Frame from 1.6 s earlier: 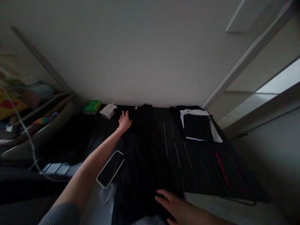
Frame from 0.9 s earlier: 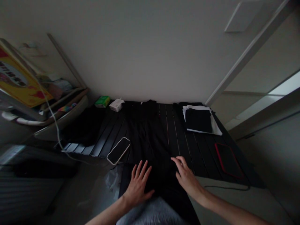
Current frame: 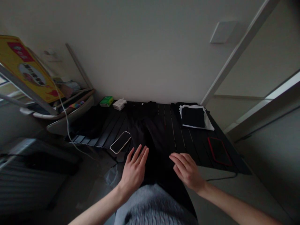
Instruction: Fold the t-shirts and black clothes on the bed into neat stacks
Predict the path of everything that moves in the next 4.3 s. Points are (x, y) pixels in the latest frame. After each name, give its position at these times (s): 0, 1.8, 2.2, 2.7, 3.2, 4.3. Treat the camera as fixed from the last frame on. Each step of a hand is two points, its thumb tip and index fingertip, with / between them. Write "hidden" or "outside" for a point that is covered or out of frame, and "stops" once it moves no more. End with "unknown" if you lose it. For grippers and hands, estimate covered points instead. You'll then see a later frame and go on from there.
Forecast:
black t-shirt: (148, 137) (149, 124) (149, 129) (167, 122) (201, 99) (189, 107)
left hand: (141, 166)/(150, 152) (135, 111)/(129, 108) (136, 124)/(132, 117) (152, 120)/(155, 111) unknown

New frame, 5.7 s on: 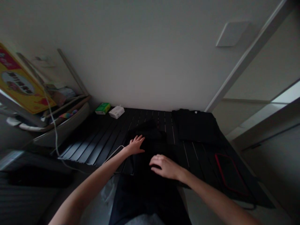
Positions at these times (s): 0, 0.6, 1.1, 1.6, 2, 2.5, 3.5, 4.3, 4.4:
black t-shirt with small chest logo: (148, 149) (150, 151) (146, 149) (151, 156) (156, 159) (156, 155) (150, 151) (143, 149) (143, 149)
left hand: (144, 151)/(146, 137) (134, 134)/(128, 131) (134, 138)/(134, 131) (159, 160)/(165, 157) (147, 144)/(148, 141) (129, 139)/(124, 133) (126, 129)/(121, 124) (114, 124)/(112, 120) (114, 124)/(112, 120)
right hand: (153, 170)/(149, 167) (177, 149)/(175, 147) (160, 148)/(160, 149) (150, 142)/(151, 133) (166, 135)/(165, 131) unknown

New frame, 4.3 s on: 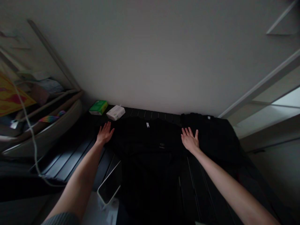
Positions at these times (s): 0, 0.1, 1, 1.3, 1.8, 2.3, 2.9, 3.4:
black t-shirt with small chest logo: (150, 164) (150, 164) (149, 158) (153, 152) (153, 149) (154, 153) (155, 163) (150, 173)
left hand: (113, 130)/(110, 124) (113, 129)/(111, 123) (139, 129)/(135, 121) (141, 123)/(137, 116) (139, 119)/(137, 115) (140, 150)/(145, 141) (131, 186)/(139, 181) (103, 199)/(117, 188)
right hand: (182, 135)/(183, 129) (183, 135)/(183, 129) (162, 133)/(165, 125) (163, 126)/(166, 119) (164, 123)/(166, 117) (166, 124)/(168, 119) (174, 163)/(174, 152) (188, 191)/(184, 177)

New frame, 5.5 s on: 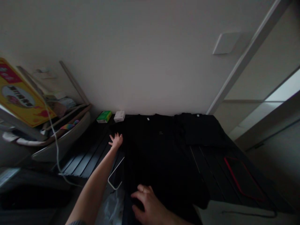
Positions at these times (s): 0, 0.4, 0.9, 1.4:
black t-shirt with small chest logo: (157, 156) (163, 158) (169, 156) (163, 150)
left hand: (121, 134)/(119, 131) (141, 121)/(138, 116) (156, 131)/(157, 128) (140, 122)/(141, 118)
right hand: (133, 211)/(129, 201) (132, 224)/(128, 207) (152, 197)/(147, 185) (150, 152)/(149, 143)

